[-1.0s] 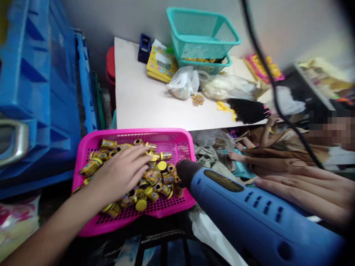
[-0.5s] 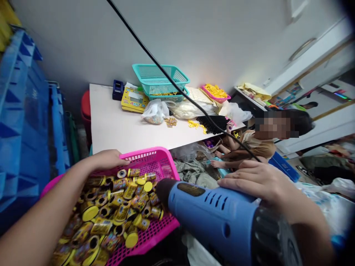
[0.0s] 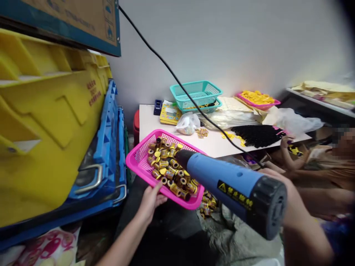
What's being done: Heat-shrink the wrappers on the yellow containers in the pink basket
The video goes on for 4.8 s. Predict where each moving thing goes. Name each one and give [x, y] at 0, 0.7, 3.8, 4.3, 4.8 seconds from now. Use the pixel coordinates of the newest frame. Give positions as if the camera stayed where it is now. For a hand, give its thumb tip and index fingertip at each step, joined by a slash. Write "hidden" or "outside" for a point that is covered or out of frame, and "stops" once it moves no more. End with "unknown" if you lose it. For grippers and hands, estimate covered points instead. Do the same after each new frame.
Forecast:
blue heat gun: [233, 188] [212, 201] [186, 196] [188, 196] [221, 196]
pink plastic basket: [169, 168] [161, 166] [164, 180] [160, 182] [160, 182]
pile of small yellow containers: [171, 170] [159, 167] [165, 172] [160, 172] [163, 181]
left hand: [163, 184]/[164, 182] [153, 186]/[154, 182] [134, 219]/[132, 219] [124, 226]/[120, 230] [151, 205]/[155, 197]
right hand: [249, 187]/[240, 177] [235, 198]/[225, 187] [202, 185]/[193, 178] [203, 185]/[188, 173] [225, 191]/[215, 180]

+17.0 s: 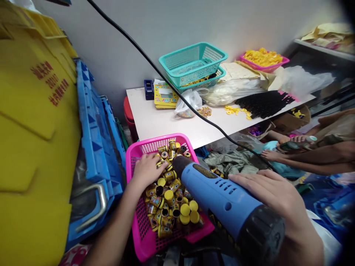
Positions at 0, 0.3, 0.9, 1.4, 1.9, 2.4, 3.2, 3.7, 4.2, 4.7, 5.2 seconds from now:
blue heat gun: [225, 203] [221, 211] [227, 215] [209, 218] [268, 198] [241, 203] [226, 197] [248, 198] [242, 188] [211, 191] [200, 193]
pink plastic basket: [166, 194] [166, 194] [168, 189] [170, 188] [165, 186] stops
pile of small yellow containers: [169, 191] [169, 190] [167, 181] [169, 181] [176, 189] [169, 188] [167, 184] [166, 189] [167, 186] [162, 185] [162, 185]
left hand: [165, 163]/[161, 159] [154, 191]/[162, 185] [133, 195]/[132, 177] [122, 207]/[127, 174] [167, 150]/[171, 144] [163, 184]/[165, 176] [150, 180]/[151, 168] [175, 160]/[178, 151] [155, 183]/[157, 179] [145, 195]/[149, 200] [148, 211]/[150, 219]
right hand: [248, 192]/[232, 179] [241, 194]/[224, 183] [232, 191]/[218, 183] [226, 196]/[209, 188] [289, 181]/[259, 167] [267, 188]/[242, 178] [243, 182]/[224, 173] [279, 194]/[252, 172] [262, 175]/[237, 162] [226, 174]/[211, 166] [219, 179]/[204, 169]

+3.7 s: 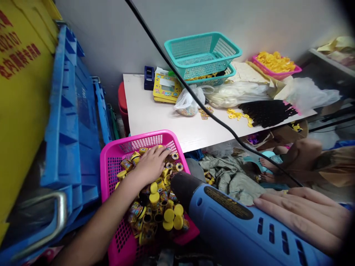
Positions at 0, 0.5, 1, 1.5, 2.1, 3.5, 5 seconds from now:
blue heat gun: [247, 229] [242, 215] [203, 214] [189, 214] [201, 210] [238, 215] [229, 221]
left hand: [166, 161]/[171, 151] [139, 187]/[144, 181] [122, 207]/[128, 212] [123, 227]/[126, 234] [127, 240]/[127, 246] [145, 165]/[141, 157] [156, 150]/[155, 149]
right hand: [286, 229]/[258, 198] [268, 202]/[240, 182] [225, 195]/[208, 181] [216, 200]/[199, 183] [220, 190]/[204, 180] [256, 198]/[235, 182] [255, 207]/[231, 189]

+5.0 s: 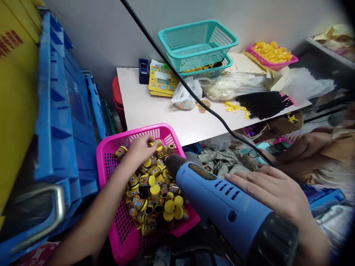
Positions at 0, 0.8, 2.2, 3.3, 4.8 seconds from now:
blue heat gun: [227, 207] [197, 207] [227, 204] [238, 215] [210, 197]
left hand: [155, 145]/[154, 144] [116, 156]/[121, 152] [129, 143]/[133, 138] [141, 154]/[141, 149] [141, 147]/[143, 140]
right hand: [252, 192]/[228, 177] [216, 187]/[200, 176] [243, 180]/[224, 168] [253, 190]/[231, 178] [235, 186]/[218, 173]

